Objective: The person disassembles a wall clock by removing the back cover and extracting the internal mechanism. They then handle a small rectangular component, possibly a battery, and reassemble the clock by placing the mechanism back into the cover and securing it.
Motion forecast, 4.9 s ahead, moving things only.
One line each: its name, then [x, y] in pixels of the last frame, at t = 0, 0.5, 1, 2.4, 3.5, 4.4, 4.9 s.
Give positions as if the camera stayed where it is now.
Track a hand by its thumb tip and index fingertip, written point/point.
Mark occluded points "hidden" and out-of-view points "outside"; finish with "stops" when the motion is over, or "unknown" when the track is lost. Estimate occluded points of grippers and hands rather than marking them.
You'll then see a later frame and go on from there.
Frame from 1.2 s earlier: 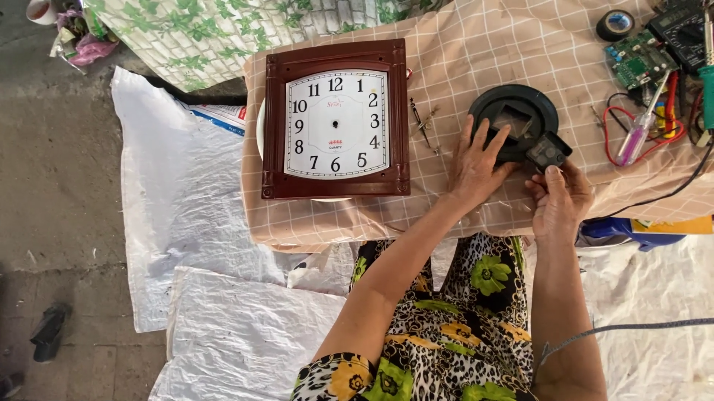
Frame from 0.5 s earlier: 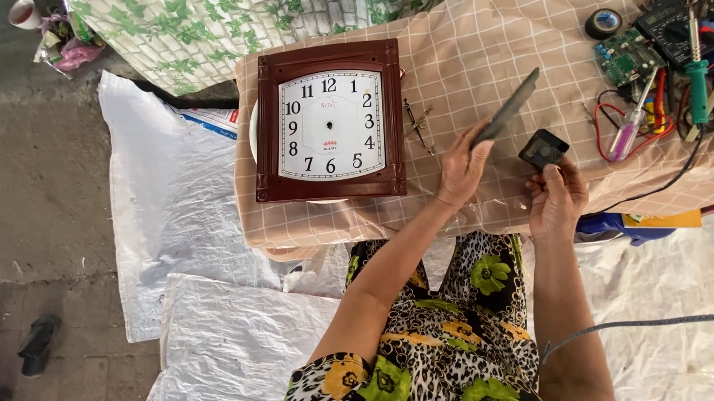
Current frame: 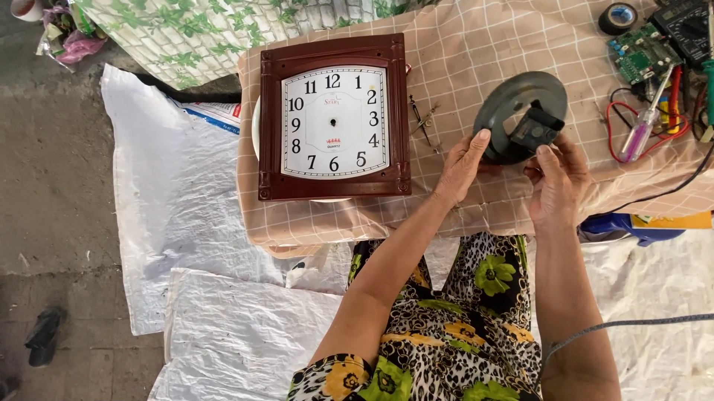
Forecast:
round black clock back cover: [520, 117] [519, 115] [519, 115] [518, 114] [518, 116] [518, 127] [514, 131]
small black square clock mechanism: [537, 129] [533, 124] [526, 123] [527, 120] [519, 118] [516, 131] [511, 137]
left hand: [484, 134]/[495, 123] [485, 131]/[500, 131] [484, 131]/[500, 129] [484, 131]/[499, 126] [475, 126]/[498, 126] [499, 142]/[482, 118] [497, 145]/[486, 127]
right hand: [541, 148]/[554, 137] [537, 141]/[547, 134] [532, 139]/[540, 133] [536, 134]/[539, 129] [544, 133]/[571, 123] [521, 145]/[550, 127] [517, 150]/[542, 134]

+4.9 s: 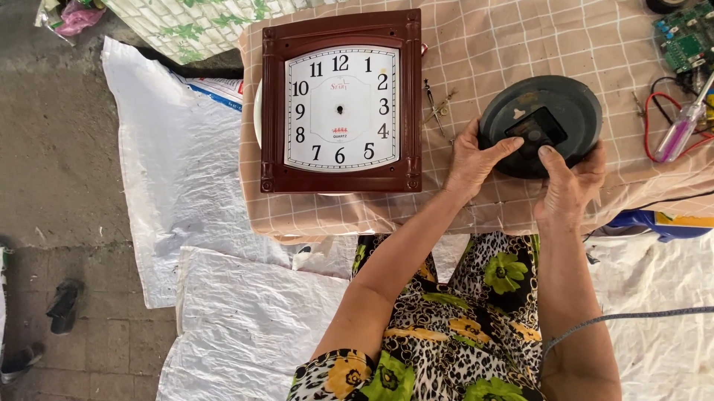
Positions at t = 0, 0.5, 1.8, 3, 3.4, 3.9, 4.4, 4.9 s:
round black clock back cover: [540, 126] [548, 126] [544, 143] [417, 125] [365, 146] [348, 152] [339, 157] [299, 164]
small black square clock mechanism: [537, 133] [544, 132] [542, 143] [414, 125] [363, 148] [346, 154] [338, 158] [298, 166]
left hand: [520, 141]/[508, 119] [520, 141]/[510, 118] [526, 153]/[526, 136] [415, 145]/[397, 120] [367, 163]/[347, 151] [349, 167]/[333, 157] [342, 169]/[320, 158] [303, 178]/[278, 178]
right hand: [542, 148]/[572, 131] [548, 150]/[585, 124] [554, 171]/[533, 166] [511, 175]/[509, 164] [465, 156]/[462, 147] [456, 142]/[458, 133] [443, 136]/[444, 128] [414, 135]/[430, 116]

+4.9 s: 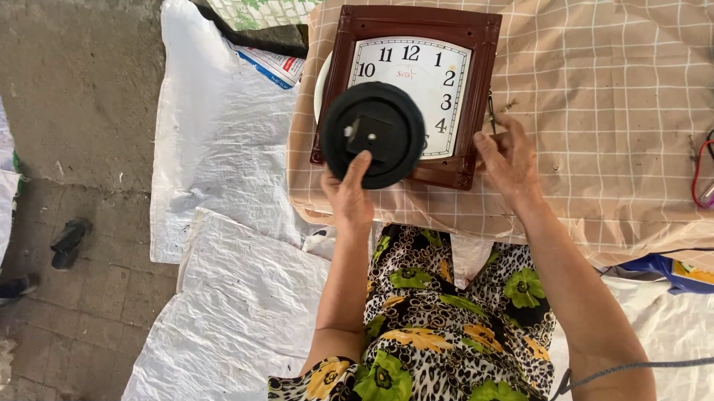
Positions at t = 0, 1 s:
round black clock back cover: [371, 135] [341, 155]
small black square clock mechanism: [369, 137] [340, 156]
left hand: [372, 149]/[347, 145] [342, 169]/[318, 164]
right hand: [479, 132]/[495, 117] [455, 140]/[485, 117]

